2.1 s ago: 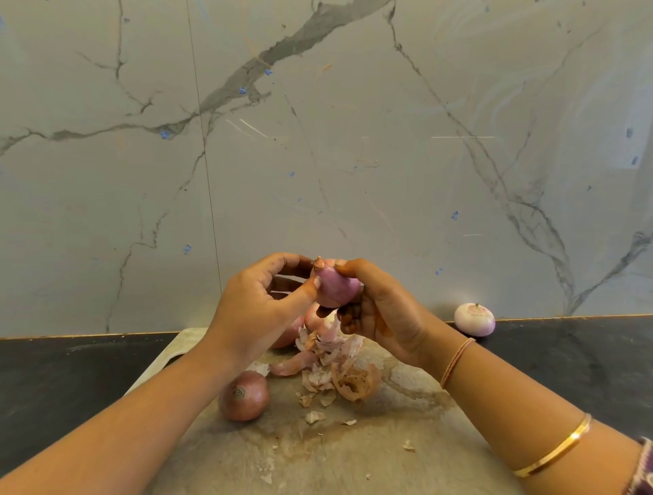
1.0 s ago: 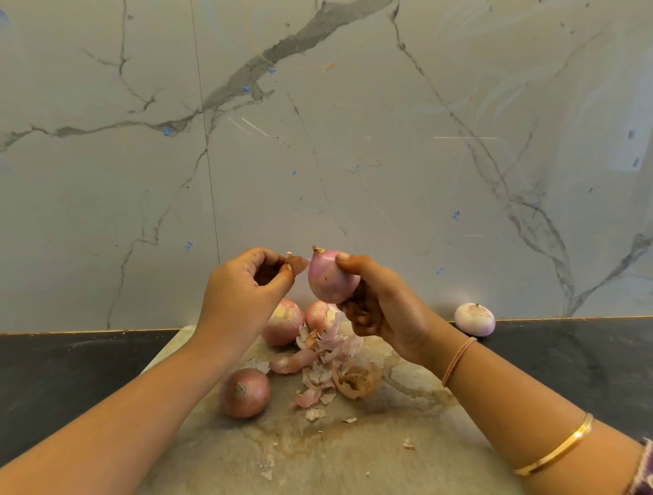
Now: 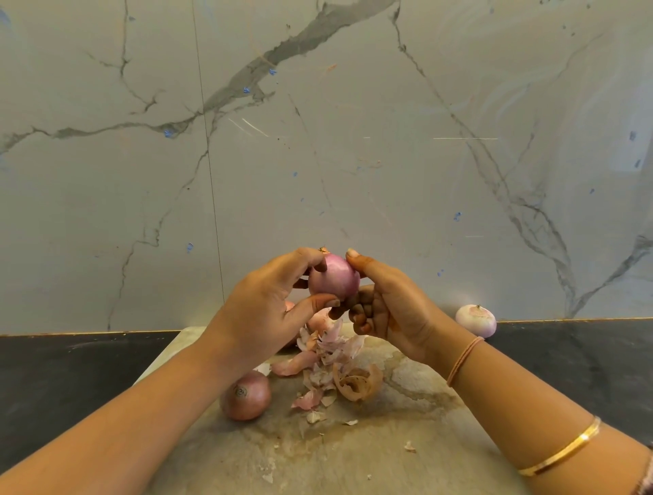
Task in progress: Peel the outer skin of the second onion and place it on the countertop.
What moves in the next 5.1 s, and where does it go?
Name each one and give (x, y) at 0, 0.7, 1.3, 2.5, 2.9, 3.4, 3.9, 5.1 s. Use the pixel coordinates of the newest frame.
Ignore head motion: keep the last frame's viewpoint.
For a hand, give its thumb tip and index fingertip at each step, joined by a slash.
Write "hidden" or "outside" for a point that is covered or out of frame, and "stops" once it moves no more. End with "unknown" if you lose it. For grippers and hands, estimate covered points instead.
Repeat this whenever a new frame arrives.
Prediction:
partly peeled purple onion: (334, 279) (332, 276) (333, 281) (335, 286) (334, 285) (357, 271) (339, 289) (345, 294)
left hand: (334, 299)/(330, 266) (327, 296)/(326, 260) (329, 298)/(333, 266) (325, 296)/(335, 272) (320, 294)/(334, 282) (302, 286)/(311, 281) (349, 315)/(328, 272) (335, 315)/(341, 271)
right hand: (346, 250)/(328, 280) (340, 263)/(324, 262) (339, 263)/(325, 272) (336, 260)/(329, 278) (329, 269)/(323, 269) (365, 250)/(344, 266) (338, 262)/(330, 278) (352, 269)/(330, 288)

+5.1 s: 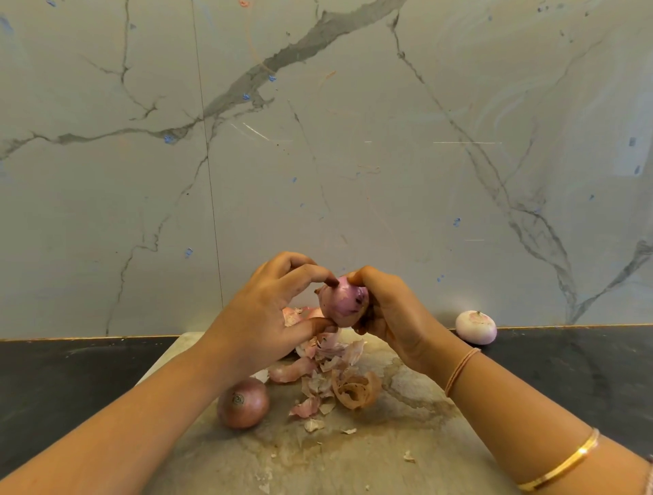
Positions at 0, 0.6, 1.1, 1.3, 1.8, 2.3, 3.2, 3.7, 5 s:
partly peeled purple onion: (344, 301) (342, 300) (341, 299) (344, 293) (342, 300) (342, 300) (334, 292) (340, 296) (349, 284)
left hand: (333, 322)/(339, 277) (318, 314)/(334, 283) (326, 311)/(335, 285) (330, 308)/(330, 287) (327, 314)/(340, 280) (328, 314)/(342, 281) (305, 281)/(308, 285) (336, 318)/(342, 277) (312, 290)/(327, 274)
right hand: (351, 276)/(329, 295) (345, 268)/(336, 296) (348, 262)/(334, 297) (351, 257)/(330, 295) (348, 261)/(326, 300) (348, 259)/(328, 299) (329, 275)/(325, 272) (346, 284)/(333, 277) (359, 265)/(339, 288)

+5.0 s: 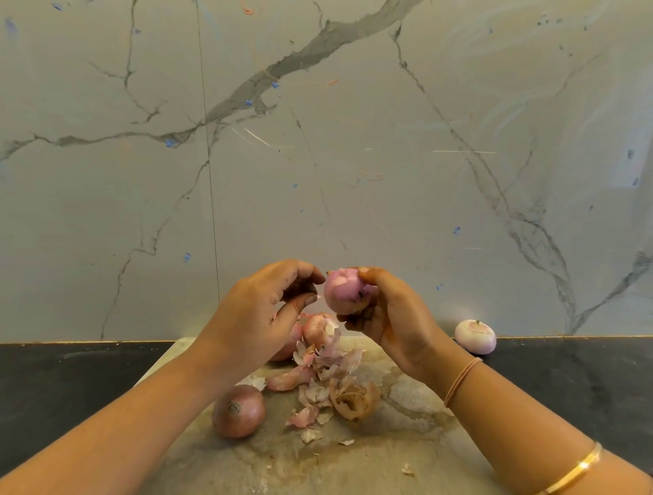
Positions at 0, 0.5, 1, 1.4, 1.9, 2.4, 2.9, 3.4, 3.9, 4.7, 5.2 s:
partly peeled purple onion: (348, 291) (356, 291) (340, 304) (366, 281) (348, 289) (338, 297) (339, 293) (338, 295) (340, 294) (340, 297) (335, 294)
left hand: (311, 296)/(327, 280) (312, 305)/(323, 298) (312, 299)/(326, 294) (309, 309)/(322, 309) (330, 308)/(331, 278) (319, 314)/(329, 284) (318, 309)/(328, 288) (324, 312)/(326, 295) (322, 306)/(325, 286) (326, 308)/(327, 288) (303, 293)/(313, 282)
right hand: (359, 272)/(338, 295) (364, 268)/(345, 277) (342, 274)/(329, 289) (378, 265)/(358, 272) (360, 270)/(336, 280) (346, 269)/(314, 291) (350, 265)/(319, 290) (350, 266)/(319, 293) (350, 268)/(322, 291) (349, 268)/(322, 293) (331, 286)/(333, 265)

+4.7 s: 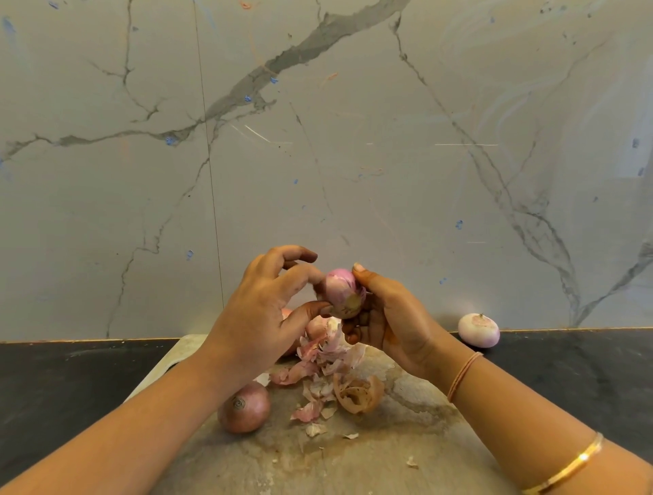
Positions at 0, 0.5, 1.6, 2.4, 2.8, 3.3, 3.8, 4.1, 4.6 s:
partly peeled purple onion: (343, 293) (338, 290) (335, 288) (330, 291) (350, 281) (341, 301) (345, 294) (343, 302) (345, 293)
left hand: (328, 304)/(329, 284) (306, 289)/(316, 278) (308, 284)/(304, 287) (305, 295)/(301, 295) (287, 287)/(286, 293) (333, 315)/(336, 274) (331, 301)/(321, 287) (329, 308)/(333, 279) (325, 312)/(325, 272)
right hand: (351, 264)/(324, 289) (334, 281)/(336, 261) (321, 288)/(335, 254) (311, 301)/(328, 261) (358, 273)/(346, 257) (344, 268)/(326, 294) (350, 264)/(324, 295) (345, 266)/(325, 298) (347, 266)/(334, 283)

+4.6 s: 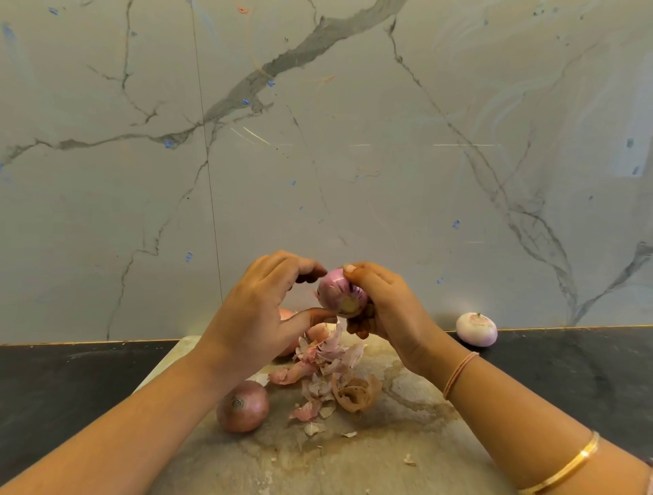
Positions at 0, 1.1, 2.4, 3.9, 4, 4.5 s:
left hand: (323, 312)/(323, 272) (325, 300)/(329, 272) (325, 299)/(335, 272) (323, 300)/(322, 281) (323, 295)/(328, 269) (316, 292)/(319, 291)

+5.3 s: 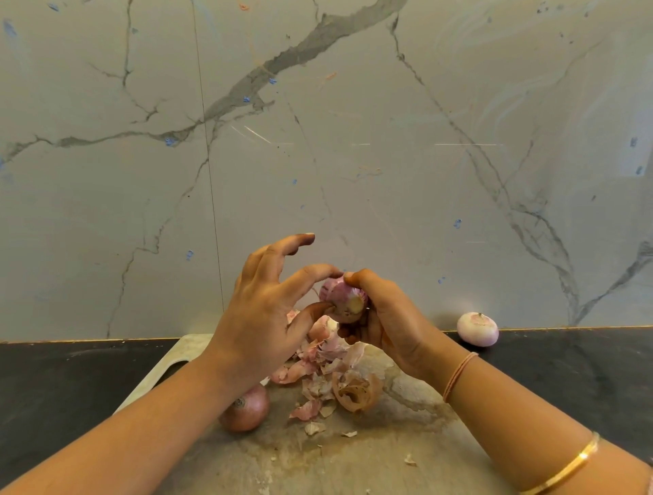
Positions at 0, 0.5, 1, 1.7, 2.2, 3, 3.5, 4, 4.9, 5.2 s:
partly peeled purple onion: (344, 299) (344, 299) (345, 292) (361, 282) (344, 295) (346, 296) (346, 294) (348, 291) (342, 295) (338, 303)
left hand: (322, 305)/(334, 272) (323, 302)/(333, 274) (321, 296)/(322, 279) (322, 310)/(327, 301) (315, 308)/(330, 278) (319, 307)/(332, 275) (319, 309)/(332, 272) (336, 299)/(315, 277) (300, 296)/(304, 277) (319, 284)/(328, 274)
right hand: (343, 273)/(323, 288) (342, 271)/(323, 289) (341, 267)/(323, 280) (361, 256)/(341, 276) (341, 262)/(319, 285) (343, 262)/(316, 290) (344, 261)/(316, 289) (349, 268)/(328, 287) (334, 276)/(323, 281) (332, 290)/(314, 280)

